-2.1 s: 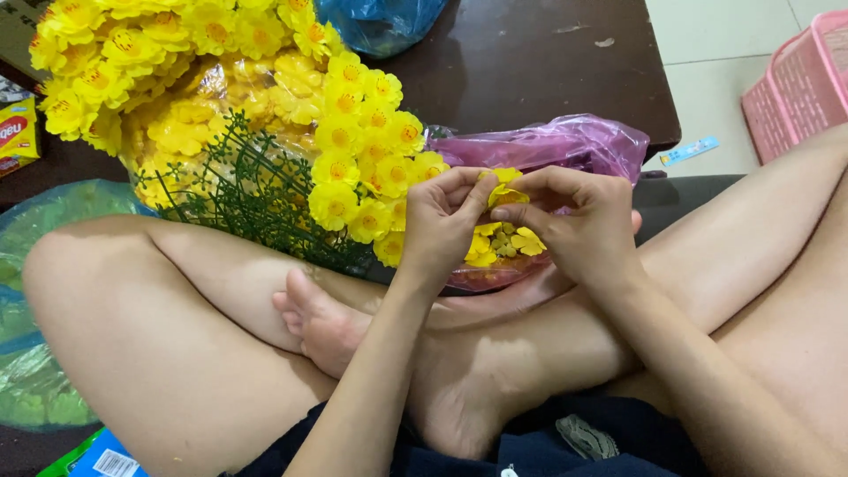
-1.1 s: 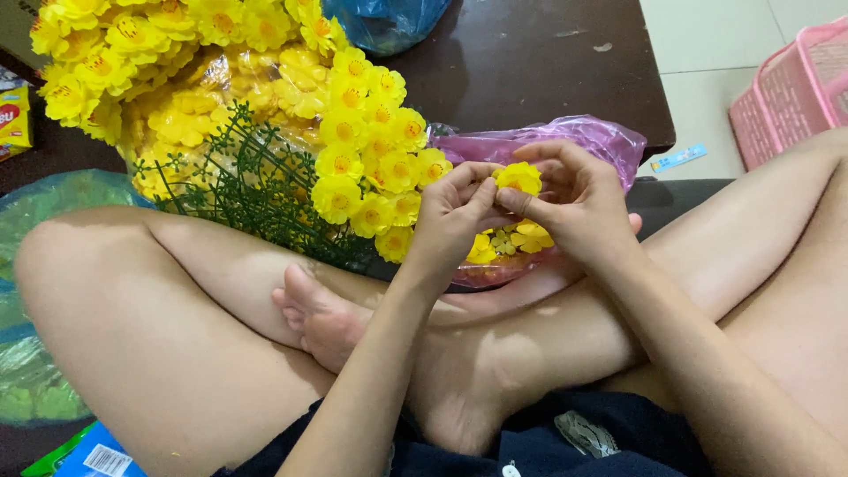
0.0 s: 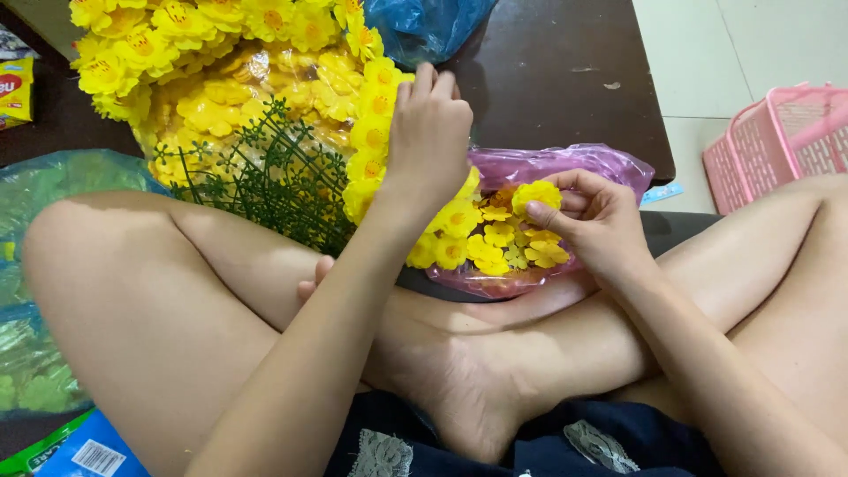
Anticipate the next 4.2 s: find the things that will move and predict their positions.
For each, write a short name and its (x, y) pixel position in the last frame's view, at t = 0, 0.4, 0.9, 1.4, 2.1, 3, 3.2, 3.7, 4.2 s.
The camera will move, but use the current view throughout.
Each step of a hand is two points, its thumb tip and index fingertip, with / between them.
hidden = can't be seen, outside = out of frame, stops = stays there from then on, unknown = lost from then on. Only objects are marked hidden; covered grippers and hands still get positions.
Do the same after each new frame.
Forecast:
yellow artificial flower sprig: (387, 166) (410, 191) (426, 184) (433, 188) (431, 189) (434, 188) (436, 195) (433, 195) (470, 186)
layered yellow fabric blossom: (537, 200) (500, 180) (545, 164) (505, 185) (500, 184) (503, 187) (504, 191) (503, 185) (520, 173)
left hand: (450, 128)/(454, 126) (468, 193)/(475, 188) (469, 164)/(472, 157) (481, 175)/(487, 170) (481, 178)/(494, 173) (485, 183)/(495, 181) (485, 190)/(495, 187) (483, 186)/(495, 184) (445, 125)/(426, 117)
right hand: (535, 211)/(536, 190) (489, 191)/(495, 168) (544, 171)/(544, 154) (513, 193)/(515, 180) (498, 190)/(514, 179) (499, 187)/(515, 178) (499, 194)/(514, 186) (499, 186)/(515, 181) (519, 176)/(533, 169)

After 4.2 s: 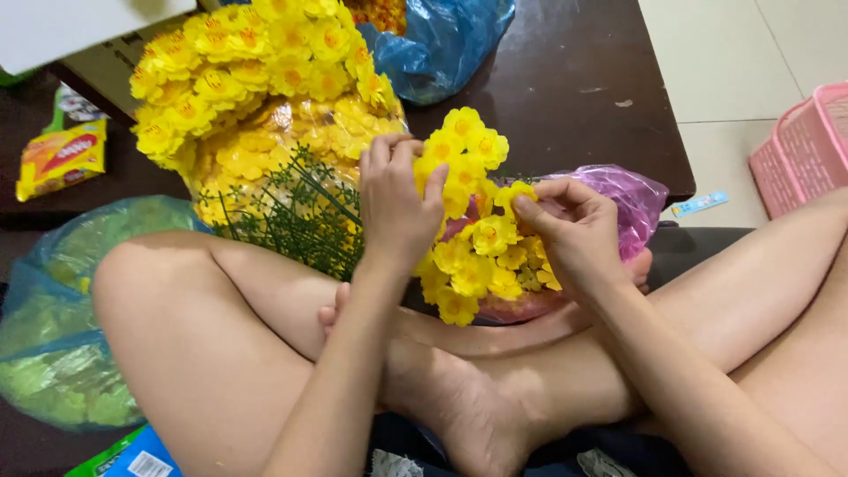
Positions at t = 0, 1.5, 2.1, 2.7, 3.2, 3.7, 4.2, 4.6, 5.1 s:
yellow artificial flower sprig: (466, 216) (472, 219) (385, 215) (389, 218) (390, 221) (376, 213) stops
small orange flower stamen: hidden hidden hidden hidden hidden (544, 213) (563, 229) (574, 218) (539, 208)
left hand: (439, 162)/(422, 155) (453, 177)/(431, 190) (348, 192)/(336, 207) (348, 202)/(336, 209) (349, 202)/(336, 211) (338, 191)/(291, 166) (486, 222)/(489, 229) (492, 209)/(497, 213) (514, 220)/(499, 208)
right hand: (514, 203)/(528, 196) (548, 181)/(506, 183) (561, 212)/(562, 213) (557, 203)/(537, 174) (493, 229)/(491, 225) (555, 225)/(555, 217) (564, 234)/(564, 226) (572, 226)/(561, 205) (546, 215)/(539, 201)

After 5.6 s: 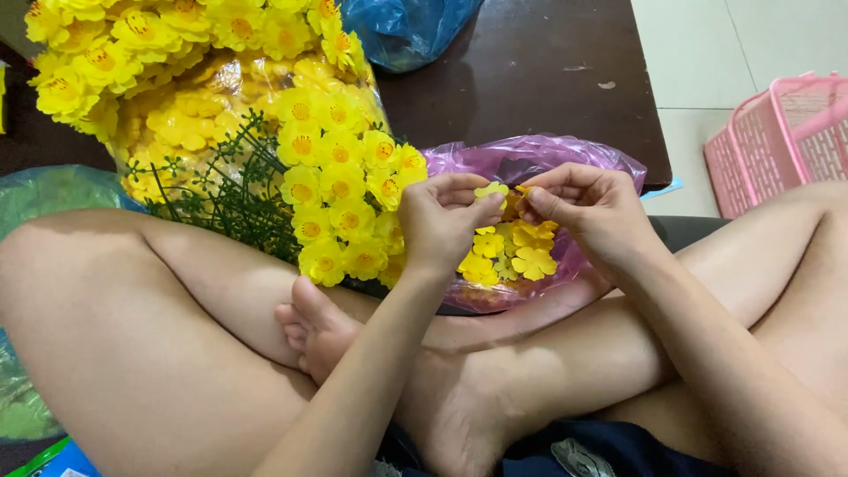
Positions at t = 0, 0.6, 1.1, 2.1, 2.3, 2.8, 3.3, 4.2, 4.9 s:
small pale yellow petal piece: (492, 192) (497, 194) (506, 200) (560, 169) (549, 171) (552, 176) (570, 169) (526, 191) (502, 208)
yellow fabric petal piece: hidden hidden hidden hidden hidden (514, 209) (509, 199) (522, 193) (497, 199)
left hand: (501, 197)/(481, 183) (483, 192)/(492, 195) (492, 182)/(495, 202) (466, 204)/(484, 195) (485, 223)/(482, 204) (523, 220)/(508, 209) (497, 190)/(498, 184) (506, 193)/(495, 183) (486, 195)/(479, 185)
right hand: (535, 197)/(528, 185) (516, 204)/(513, 201) (519, 207)/(515, 201) (543, 173)/(567, 161) (537, 182)/(555, 150) (548, 182)/(559, 165) (557, 175)/(563, 160) (517, 219)/(527, 175) (495, 231)/(509, 197)

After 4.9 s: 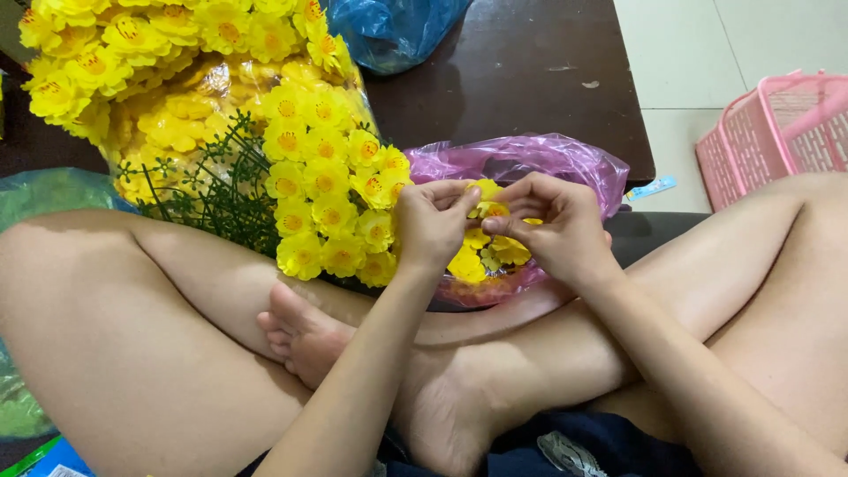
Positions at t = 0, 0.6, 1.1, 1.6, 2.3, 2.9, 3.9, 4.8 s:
small pale yellow petal piece: (490, 205) (492, 202) (491, 204) (500, 198) (556, 175) (571, 170) (557, 175) (563, 176)
yellow fabric petal piece: (485, 196) (492, 193) (495, 192) (500, 194) (560, 173) (572, 167) (560, 173) (563, 174)
left hand: (474, 192)/(468, 182) (488, 189)/(481, 180) (483, 187)/(482, 180) (494, 194)/(494, 187) (470, 201)/(479, 187) (535, 261)/(521, 241) (503, 219)/(516, 211) (513, 200)/(492, 184)
right hand: (482, 228)/(495, 194) (491, 218)/(500, 198) (491, 217)/(502, 199) (496, 214)/(506, 199) (543, 168)/(550, 147) (563, 168)/(571, 149) (545, 168)/(551, 164) (530, 198)/(549, 173)

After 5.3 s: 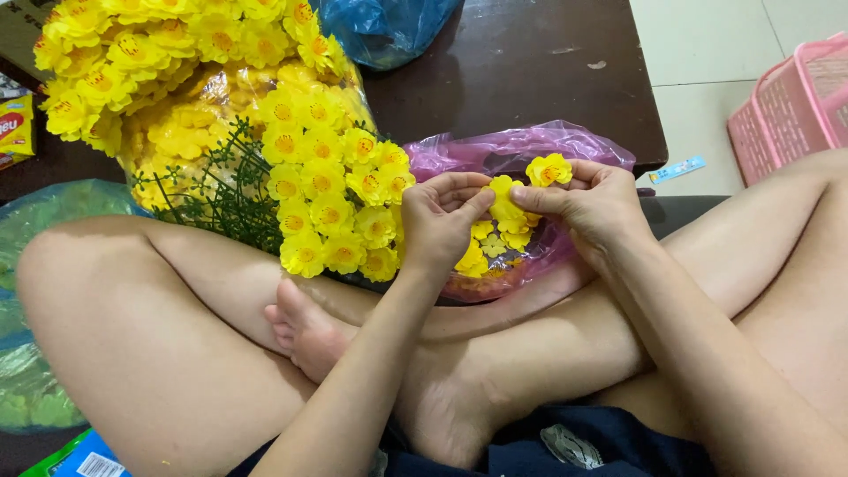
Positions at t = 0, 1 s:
small pale yellow petal piece: (549, 171) (564, 156)
yellow fabric petal piece: (549, 168) (564, 153)
right hand: (516, 196)/(538, 171) (534, 171)/(559, 147)

